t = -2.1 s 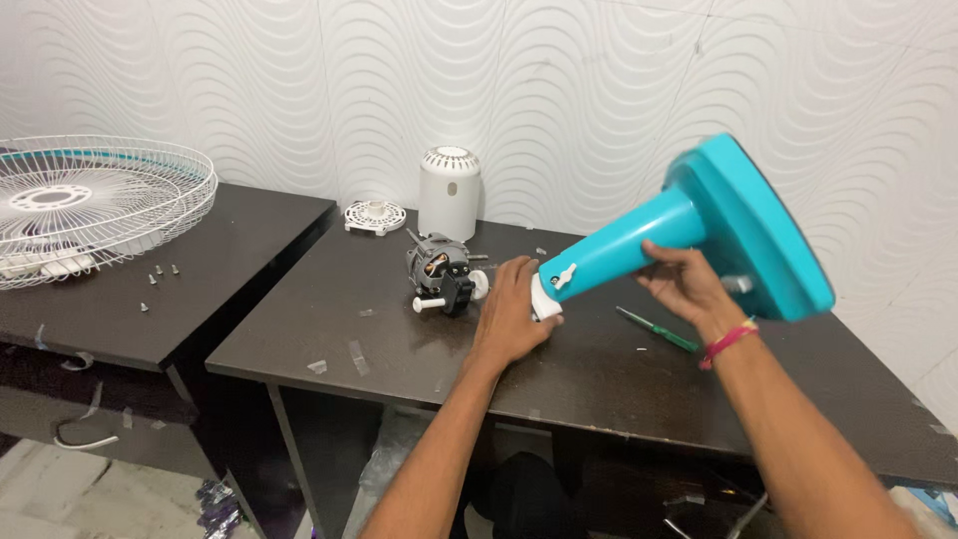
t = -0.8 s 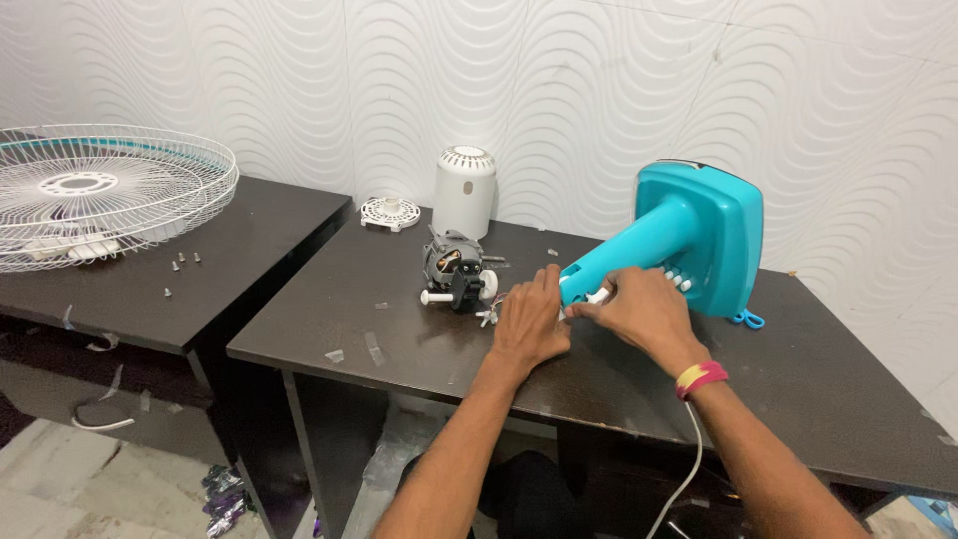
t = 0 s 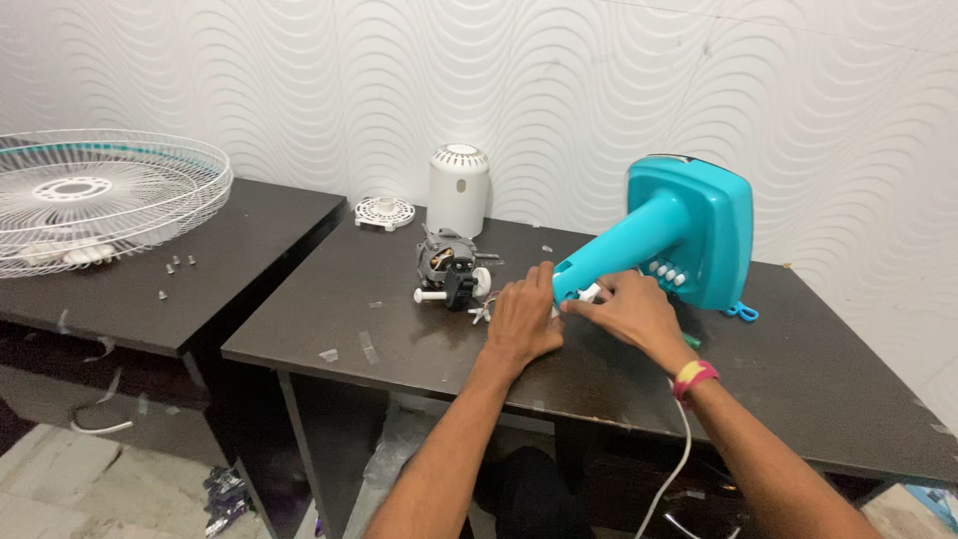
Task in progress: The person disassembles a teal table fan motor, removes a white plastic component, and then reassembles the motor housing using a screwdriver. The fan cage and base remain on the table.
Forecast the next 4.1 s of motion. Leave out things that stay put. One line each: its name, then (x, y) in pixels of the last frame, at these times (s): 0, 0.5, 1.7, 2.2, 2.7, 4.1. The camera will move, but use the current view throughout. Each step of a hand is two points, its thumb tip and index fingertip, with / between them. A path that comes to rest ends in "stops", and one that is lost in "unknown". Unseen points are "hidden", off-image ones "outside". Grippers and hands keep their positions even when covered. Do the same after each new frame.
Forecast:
white plastic wing knob: (590, 293) hidden (585, 300) (585, 303) (731, 344) (731, 344)
green-handled screwdriver: (690, 340) (690, 340) (690, 340) (690, 340) (690, 340) (660, 328)
right hand: (570, 309)/(620, 316) (579, 304)/(577, 306) (586, 310)/(600, 306) (582, 306)/(590, 302) (599, 334)/(590, 319) (674, 341)/(679, 330)

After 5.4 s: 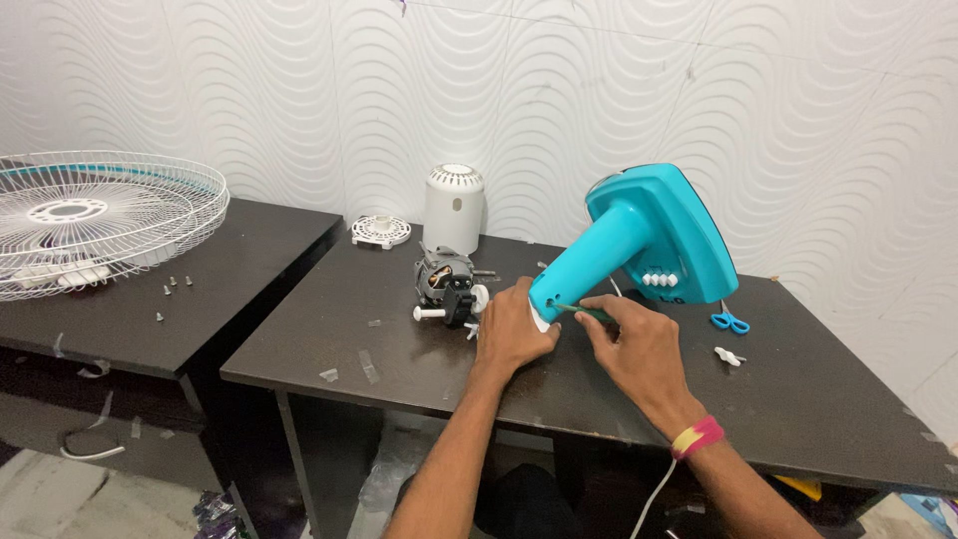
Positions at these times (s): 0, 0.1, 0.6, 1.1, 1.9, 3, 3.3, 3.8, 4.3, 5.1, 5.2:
right hand: (579, 317)/(587, 304) (581, 323)/(589, 307) (584, 320)/(562, 330) (588, 338)/(580, 313) (590, 325)/(571, 335) (588, 331)/(594, 309) (592, 326)/(592, 309) (590, 328)/(589, 306) (592, 329)/(588, 313) (593, 322)/(604, 310) (598, 321)/(595, 307)

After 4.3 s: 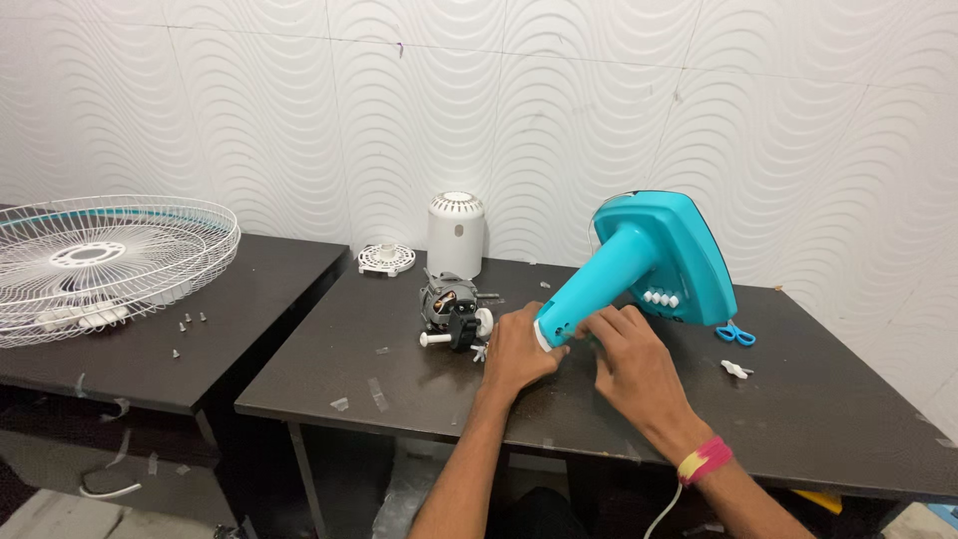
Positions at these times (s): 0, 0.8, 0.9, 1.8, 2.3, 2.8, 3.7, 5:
teal fan base with stand: (639, 259) (639, 260) (637, 262) (639, 259) (638, 258) (637, 261) (602, 253) (598, 255)
green-handled screwdriver: (581, 335) (581, 337) (587, 337) (579, 337) (577, 339) (579, 338) (588, 366) hidden
left hand: (564, 351)/(547, 322) (564, 350)/(545, 322) (564, 351)/(547, 317) (563, 349)/(544, 317) (562, 350)/(547, 315) (562, 352)/(547, 312) (541, 302)/(535, 322) (544, 303)/(530, 298)
right hand: (586, 345)/(582, 330) (589, 338)/(599, 326) (592, 337)/(589, 323) (589, 339)/(593, 330) (586, 335)/(593, 320) (589, 330)/(596, 326) (593, 377)/(598, 372) (528, 352)/(519, 337)

